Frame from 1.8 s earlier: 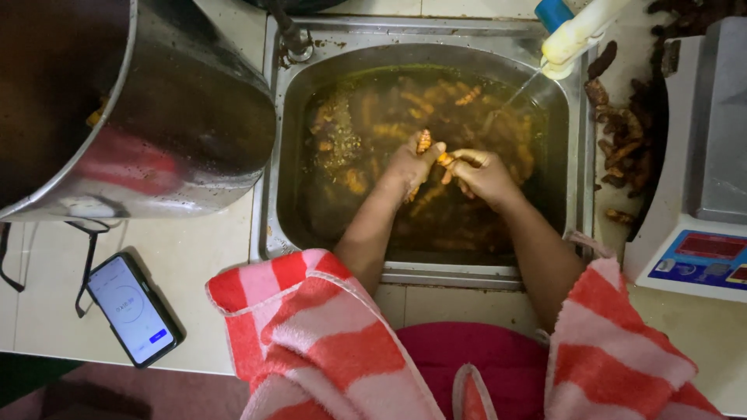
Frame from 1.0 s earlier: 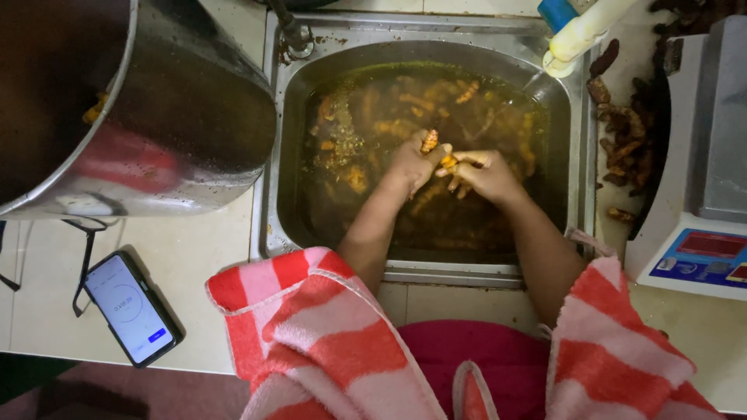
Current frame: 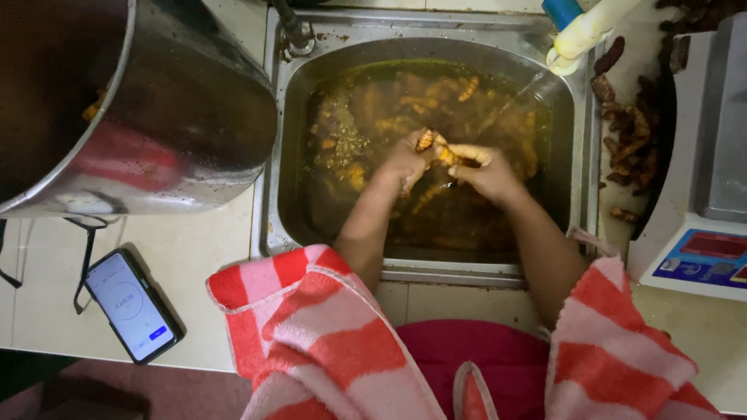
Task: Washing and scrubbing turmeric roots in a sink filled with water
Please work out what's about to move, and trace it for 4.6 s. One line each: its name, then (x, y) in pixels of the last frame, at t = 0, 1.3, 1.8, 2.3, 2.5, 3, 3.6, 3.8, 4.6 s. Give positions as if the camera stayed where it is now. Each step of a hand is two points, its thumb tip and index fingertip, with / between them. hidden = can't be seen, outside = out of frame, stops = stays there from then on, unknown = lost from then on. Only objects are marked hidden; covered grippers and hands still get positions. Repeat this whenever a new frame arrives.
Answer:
long orange turmeric root: (446, 155) (460, 158) (476, 148) (487, 167) (464, 168) (468, 155) (476, 167) stops
left hand: (438, 145)/(434, 135) (418, 179)/(409, 168) (479, 155)/(472, 138) (493, 183)/(493, 161) (463, 110)/(467, 116) (417, 136)/(398, 113) (458, 136)/(455, 115) (474, 141)/(477, 135) (462, 130)/(453, 126)
right hand: (449, 169)/(448, 146) (444, 165)/(457, 151) (491, 135)/(468, 145) (476, 146)/(472, 141) (456, 142)/(453, 132) (471, 131)/(452, 134) (471, 122)/(467, 132) (470, 120)/(466, 137) (467, 137)/(459, 126)

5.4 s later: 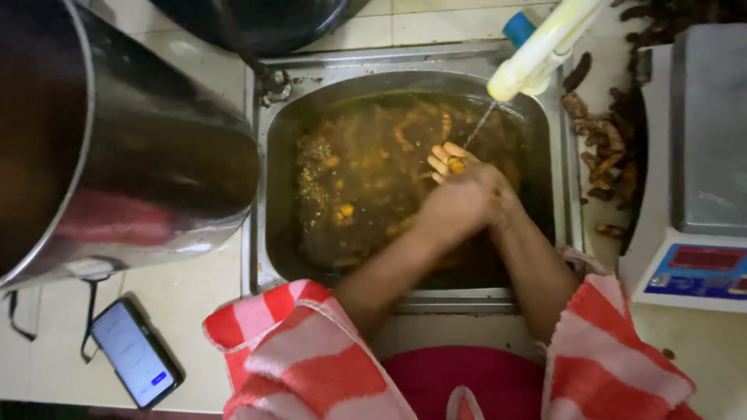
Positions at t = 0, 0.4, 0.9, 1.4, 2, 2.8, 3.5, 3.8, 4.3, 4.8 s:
dark steel wool scrubber: hidden hidden hidden hidden (413, 129) hidden hidden hidden (435, 177) (413, 179)
long orange turmeric root: (458, 167) (466, 174) (465, 177) (464, 180) (455, 171) (447, 173) (439, 176) (386, 177) hidden hidden
small bunch of ridged turmeric roots: hidden hidden hidden hidden hidden hidden (395, 216) (377, 195) hidden hidden
left hand: (490, 195)/(491, 191) (409, 172)/(400, 152) (453, 147)/(446, 128) (451, 149)/(449, 143) (432, 135)/(408, 118) (450, 166)/(448, 150) (400, 177)/(427, 155) (408, 187)/(397, 170) (55, 109)/outside (409, 169)/(398, 148)
right hand: (461, 152)/(445, 147) (460, 154)/(444, 147) (465, 150)/(444, 140) (458, 158)/(462, 172) (454, 149)/(439, 145) (444, 147)/(424, 140) (437, 148)/(428, 134) (407, 162)/(393, 143) (441, 187)/(434, 164) (394, 191)/(409, 164)

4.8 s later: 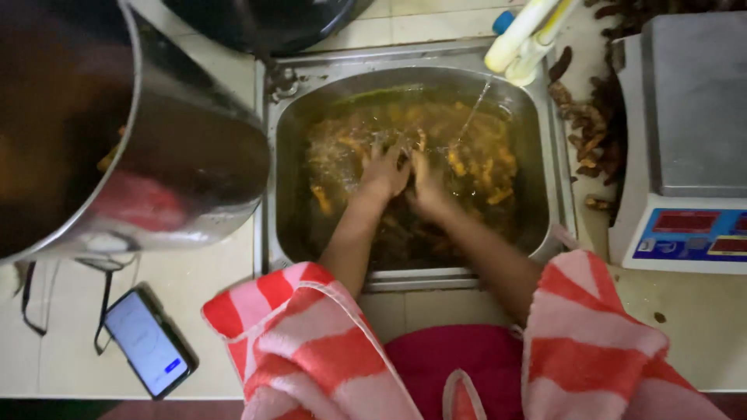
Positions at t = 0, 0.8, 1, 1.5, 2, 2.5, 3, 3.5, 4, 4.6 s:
dark steel wool scrubber: (417, 170) (382, 172) (393, 134) (400, 138) (409, 143) (413, 153) (418, 161) (417, 165) (417, 168) (405, 171)
knobby branched turmeric root: hidden (444, 162) (436, 164) (437, 168) (451, 152) (433, 170) (436, 182) (442, 167) (434, 175) (431, 170)
left hand: (413, 163)/(402, 144) (383, 183)/(393, 149) (404, 144)/(396, 117) (404, 122)/(390, 115) (424, 156)/(419, 136) (394, 162)/(384, 149) (431, 166)/(430, 157) (425, 144)/(414, 145) (428, 160)/(422, 152) (406, 155)/(403, 148)
right hand: (399, 183)/(413, 157) (445, 165)/(421, 138) (439, 143)/(419, 139) (439, 150)/(420, 134) (455, 132)/(440, 137) (437, 143)/(417, 149) (430, 161)/(424, 157) (451, 147)/(438, 146) (440, 150)/(432, 148) (437, 151)/(427, 147)

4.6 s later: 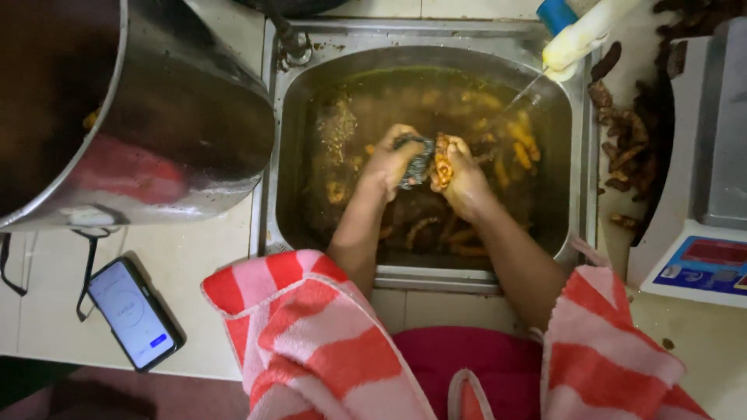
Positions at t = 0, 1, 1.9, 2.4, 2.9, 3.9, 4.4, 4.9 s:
dark steel wool scrubber: (414, 161) hidden (455, 152) hidden hidden hidden hidden (477, 145)
knobby branched turmeric root: (442, 163) (439, 187) hidden hidden (449, 180) (457, 164) hidden hidden
left hand: (417, 144)/(414, 136) (435, 159)/(432, 152) (454, 156)/(452, 141) (483, 160)/(474, 152) (458, 142)/(441, 139) (412, 135)/(397, 119) (464, 150)/(451, 140) (487, 148)/(472, 126)
right hand: (451, 144)/(441, 139) (433, 169)/(429, 173) (457, 140)/(449, 157) (453, 160)/(457, 166) (438, 169)/(447, 167) (462, 138)/(442, 141) (453, 146)/(448, 143) (448, 155)/(447, 159)

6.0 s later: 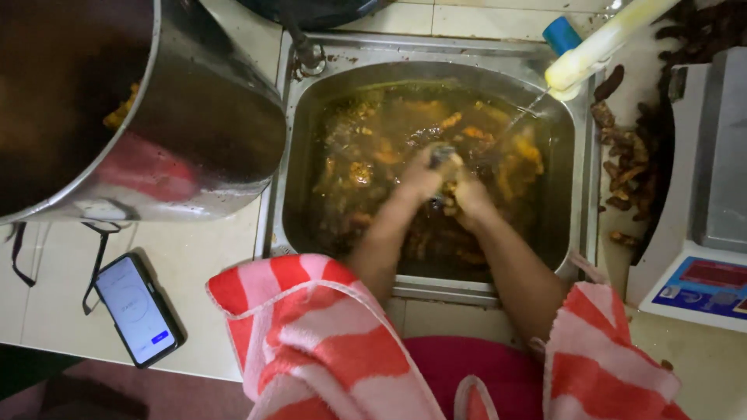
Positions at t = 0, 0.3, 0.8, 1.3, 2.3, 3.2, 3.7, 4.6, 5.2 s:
dark steel wool scrubber: (440, 159) (452, 159) (472, 160) (453, 133) (431, 203) hidden hidden (441, 187) hidden
knobby branched turmeric root: (449, 187) (436, 174) (445, 179) (454, 184) (485, 171) (475, 173) (471, 174) (468, 165) outside
left hand: (452, 154)/(445, 147) (414, 148)/(404, 142) (468, 163)/(460, 145) (461, 136)/(449, 124) (447, 206)/(445, 186) (492, 154)/(488, 148) (442, 160)/(432, 154) (460, 192)/(449, 171) outside
right hand: (456, 158)/(440, 179) (441, 164)/(422, 174) (455, 141)/(442, 160) (443, 181)/(441, 171) (508, 135)/(461, 124) (484, 143)/(465, 157) (481, 147)/(466, 148) (487, 139)/(466, 142) (397, 171)/(401, 146)

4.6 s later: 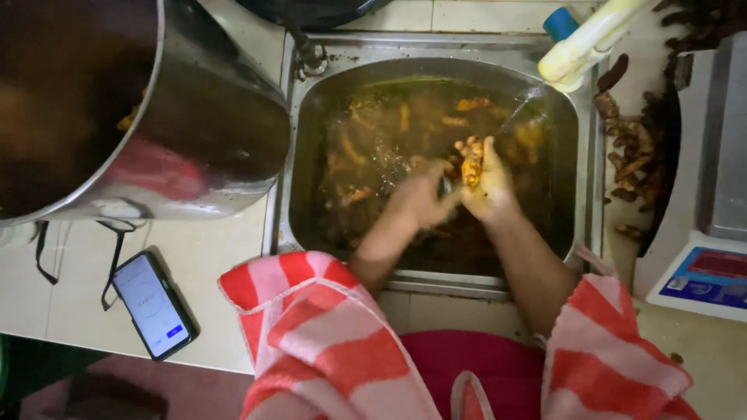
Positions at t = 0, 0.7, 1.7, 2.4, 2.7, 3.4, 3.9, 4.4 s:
dark steel wool scrubber: (445, 186) hidden (493, 175) (493, 160) (441, 123) (493, 154) (422, 156) (497, 143)
knobby branched turmeric root: (472, 163) outside hidden hidden hidden hidden hidden hidden
thick round turmeric root: hidden hidden (478, 199) (478, 182) (478, 174) (478, 173) (477, 173) hidden
left hand: (464, 190)/(453, 169) (15, 86)/outside (484, 187)/(480, 170) (486, 163)/(480, 145) (450, 132)/(432, 126) (489, 159)/(487, 145) (442, 159)/(430, 146) (498, 149)/(487, 139)
right hand: (491, 137)/(470, 141) (402, 171)/(406, 146) (480, 154)/(466, 162) (480, 154)/(470, 168) (488, 147)/(477, 158) (479, 148)/(471, 159) (488, 144)/(477, 153) (488, 150)/(478, 155)

